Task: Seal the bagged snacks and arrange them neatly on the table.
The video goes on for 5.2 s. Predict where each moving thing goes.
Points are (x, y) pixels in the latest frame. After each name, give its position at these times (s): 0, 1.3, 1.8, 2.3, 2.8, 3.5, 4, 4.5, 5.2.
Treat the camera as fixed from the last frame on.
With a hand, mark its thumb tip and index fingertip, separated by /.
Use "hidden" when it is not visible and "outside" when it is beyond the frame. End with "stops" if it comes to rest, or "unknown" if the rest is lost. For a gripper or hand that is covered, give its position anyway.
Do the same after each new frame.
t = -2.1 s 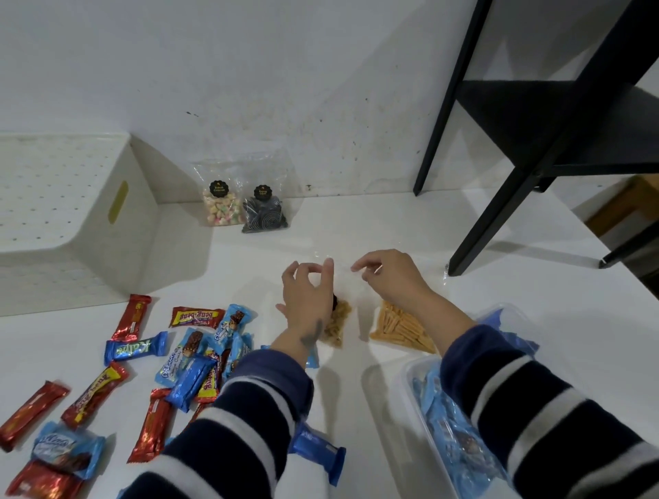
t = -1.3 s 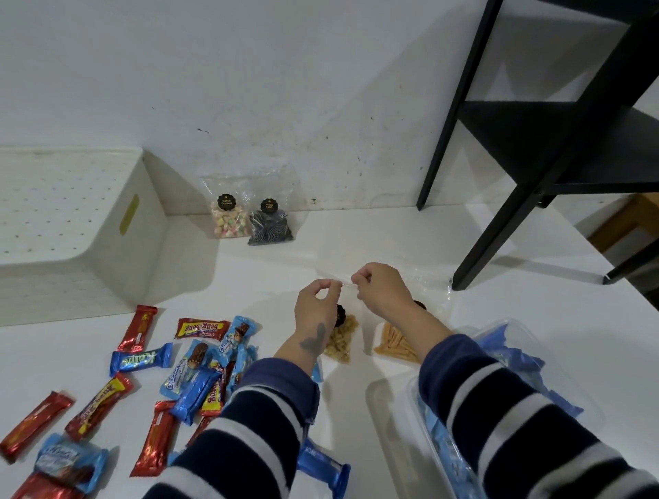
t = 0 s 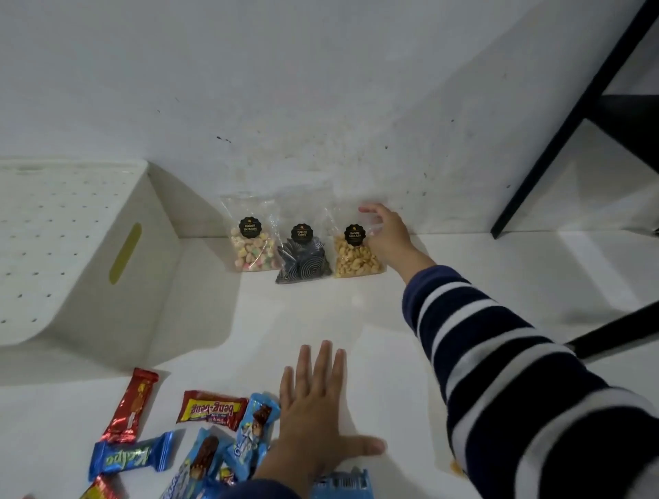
clear bag of orange snack sticks: hidden (514, 424) (471, 463) (468, 466) (468, 463) (466, 462) (466, 459) (476, 487) (468, 481)
left hand: (383, 442)/(339, 344) (508, 450)/(465, 356) (470, 498)/(425, 386) outside/(427, 391) outside/(428, 393) outside/(430, 395) outside/(427, 394) (483, 404)/(461, 397) (487, 435)/(463, 392)
right hand: (371, 243)/(360, 210) (557, 335)/(529, 332) (532, 387)/(506, 373) (508, 378)/(505, 382) (491, 360)/(477, 359) (460, 343)/(454, 347) (555, 413)/(514, 397) (539, 397)/(497, 388) (503, 370)/(497, 382)

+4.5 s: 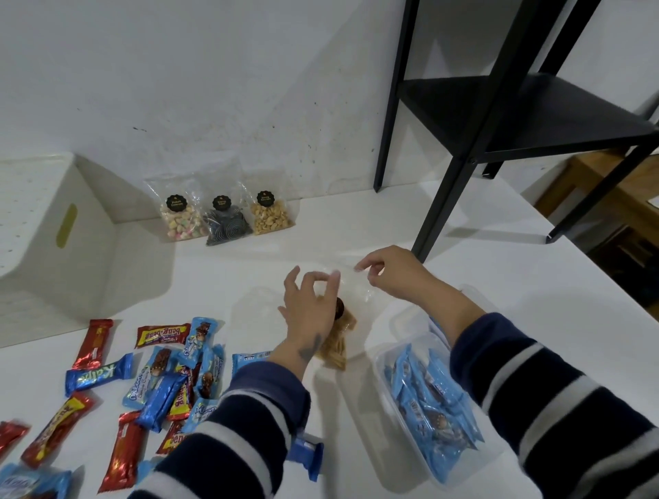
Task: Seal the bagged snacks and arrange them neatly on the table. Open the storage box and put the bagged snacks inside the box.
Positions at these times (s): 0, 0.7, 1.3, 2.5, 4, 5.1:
clear bag of orange snack sticks: (341, 323) (338, 323) (332, 298) (308, 206) stops
white perforated box lid: (21, 206) (21, 206) (21, 206) (21, 206) (21, 206) outside
left hand: (338, 273)/(332, 278) (347, 295)/(333, 275) (297, 290)/(279, 271) (296, 320)/(277, 275) outside outside
right hand: (376, 268)/(355, 270) (354, 256)/(349, 263) (341, 290)/(336, 257) (312, 267)/(310, 252) outside outside

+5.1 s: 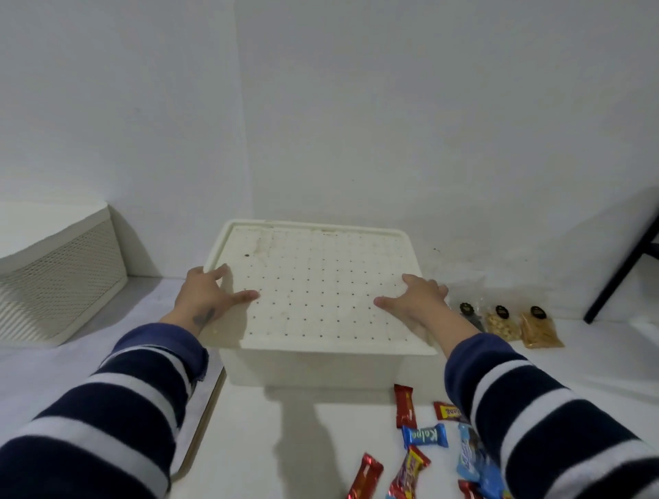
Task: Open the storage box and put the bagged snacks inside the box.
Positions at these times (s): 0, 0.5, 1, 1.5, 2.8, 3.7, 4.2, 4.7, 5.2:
clear bag of pastel sweets: (434, 311) (434, 311) (434, 311) (434, 311) (434, 311) (435, 312) (442, 297) (385, 256) (275, 288)
clear bag of dark snacks: (470, 316) (470, 316) (470, 316) (470, 316) (470, 316) (462, 323) (473, 306) (419, 266) (312, 296)
white perforated box lid: (317, 285) (241, 417) (209, 494) (214, 486) (228, 402) stops
left hand: (259, 290)/(223, 263) outside/(81, 447) outside/(63, 496) outside/(101, 466) (436, 417)/(429, 396) (439, 316)/(436, 303) (436, 308)/(432, 279) (375, 268)/(373, 235) (271, 301)/(265, 274)
right hand: (372, 296)/(404, 276) (327, 471)/(364, 405) outside/(310, 479) outside/(311, 466) (476, 433)/(487, 413) (463, 319)/(467, 299) (472, 304)/(479, 282) (417, 264)/(430, 239) (308, 292)/(326, 268)

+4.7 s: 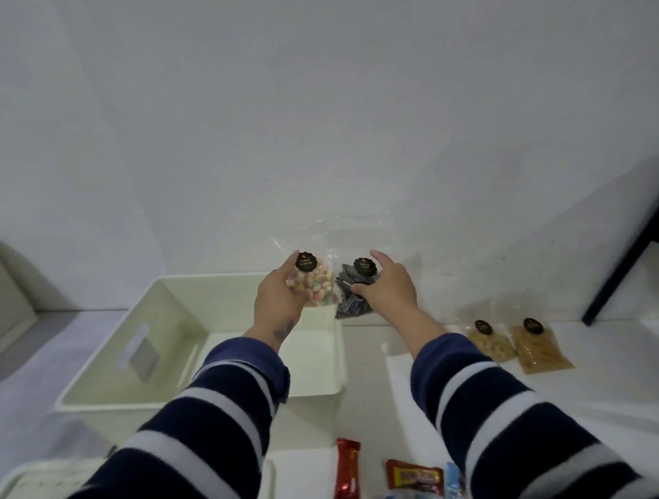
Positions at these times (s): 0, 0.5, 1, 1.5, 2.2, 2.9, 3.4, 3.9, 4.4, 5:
clear bag of nuts: (491, 339) (491, 339) (491, 339) (491, 339) (490, 342) (469, 354) (389, 292) (256, 329) (266, 338) (265, 352)
clear bag of orange snack sticks: (537, 344) (537, 344) (537, 344) (537, 344) (533, 341) (521, 358) (450, 288) (296, 323) (298, 338) (299, 353)
clear bag of pastel sweets: (312, 277) (189, 322) (196, 338) (187, 341) stops
clear bag of dark snacks: (357, 285) (239, 326) (229, 346) stops
left hand: (298, 294)/(295, 251) (182, 340)/(177, 305) (187, 346)/(187, 321) (283, 316)/(288, 300) (490, 345)/(480, 328) (461, 355)/(461, 331) (369, 300)/(377, 269) (229, 332)/(246, 305) (254, 349)/(259, 315) (288, 328)/(287, 309)
right hand: (351, 284)/(371, 248) (229, 325)/(256, 290) (238, 340)/(251, 308) (319, 311)/(324, 293) (543, 344)/(536, 337) (525, 349)/(521, 325) (451, 279)/(454, 248) (298, 305)/(296, 275) (297, 337)/(302, 307) (332, 305)/(318, 300)

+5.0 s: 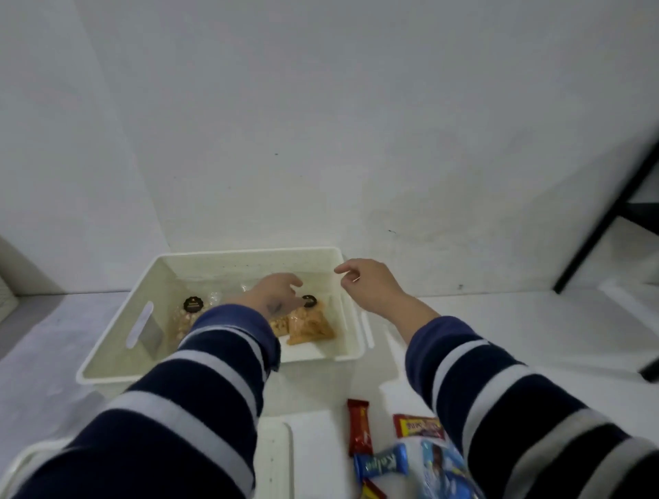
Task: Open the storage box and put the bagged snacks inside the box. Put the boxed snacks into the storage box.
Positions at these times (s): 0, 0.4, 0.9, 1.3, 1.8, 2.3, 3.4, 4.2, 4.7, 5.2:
clear tub of light blue snacks: hidden hidden outside outside outside outside outside (373, 362) (284, 346) (290, 353)
clear tub of dark blue snacks: hidden outside outside outside outside outside outside (354, 283) (290, 307) (294, 332)
left hand: (305, 299)/(300, 281) (461, 358)/(446, 336) outside outside outside outside outside (330, 273)/(308, 240) (265, 295)/(259, 276) (274, 330)/(272, 308)
right hand: (349, 275)/(334, 271) (533, 371)/(513, 359) outside outside outside outside outside (393, 266)/(399, 230) (308, 290)/(319, 263) (315, 327)/(322, 300)

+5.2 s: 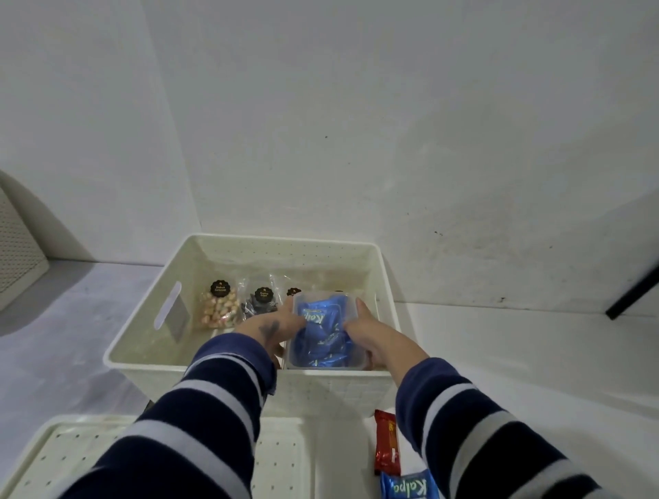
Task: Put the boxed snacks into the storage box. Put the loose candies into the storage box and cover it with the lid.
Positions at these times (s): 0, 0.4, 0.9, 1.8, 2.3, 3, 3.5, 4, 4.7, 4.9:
clear tub of light blue snacks: (321, 355) (319, 352) (336, 354) hidden hidden hidden hidden hidden hidden hidden
clear tub of dark blue snacks: (323, 330) (322, 331) (340, 336) (334, 315) stops
handful of red, yellow and blue candy bars: hidden hidden hidden outside outside outside outside outside (360, 468) (280, 366)
handful of mostly blue and red candy bars: outside outside outside outside outside outside outside outside (510, 442) (413, 357)
left hand: (304, 327)/(302, 302) (303, 331)/(303, 298) (329, 329)/(314, 295) (445, 403)/(441, 371) outside outside outside outside outside (316, 393)/(296, 396)
right hand: (347, 329)/(355, 299) (352, 300)/(347, 279) (357, 315)/(372, 282) (497, 464)/(484, 417) outside outside outside outside (534, 493)/(525, 450) (406, 386)/(412, 368)

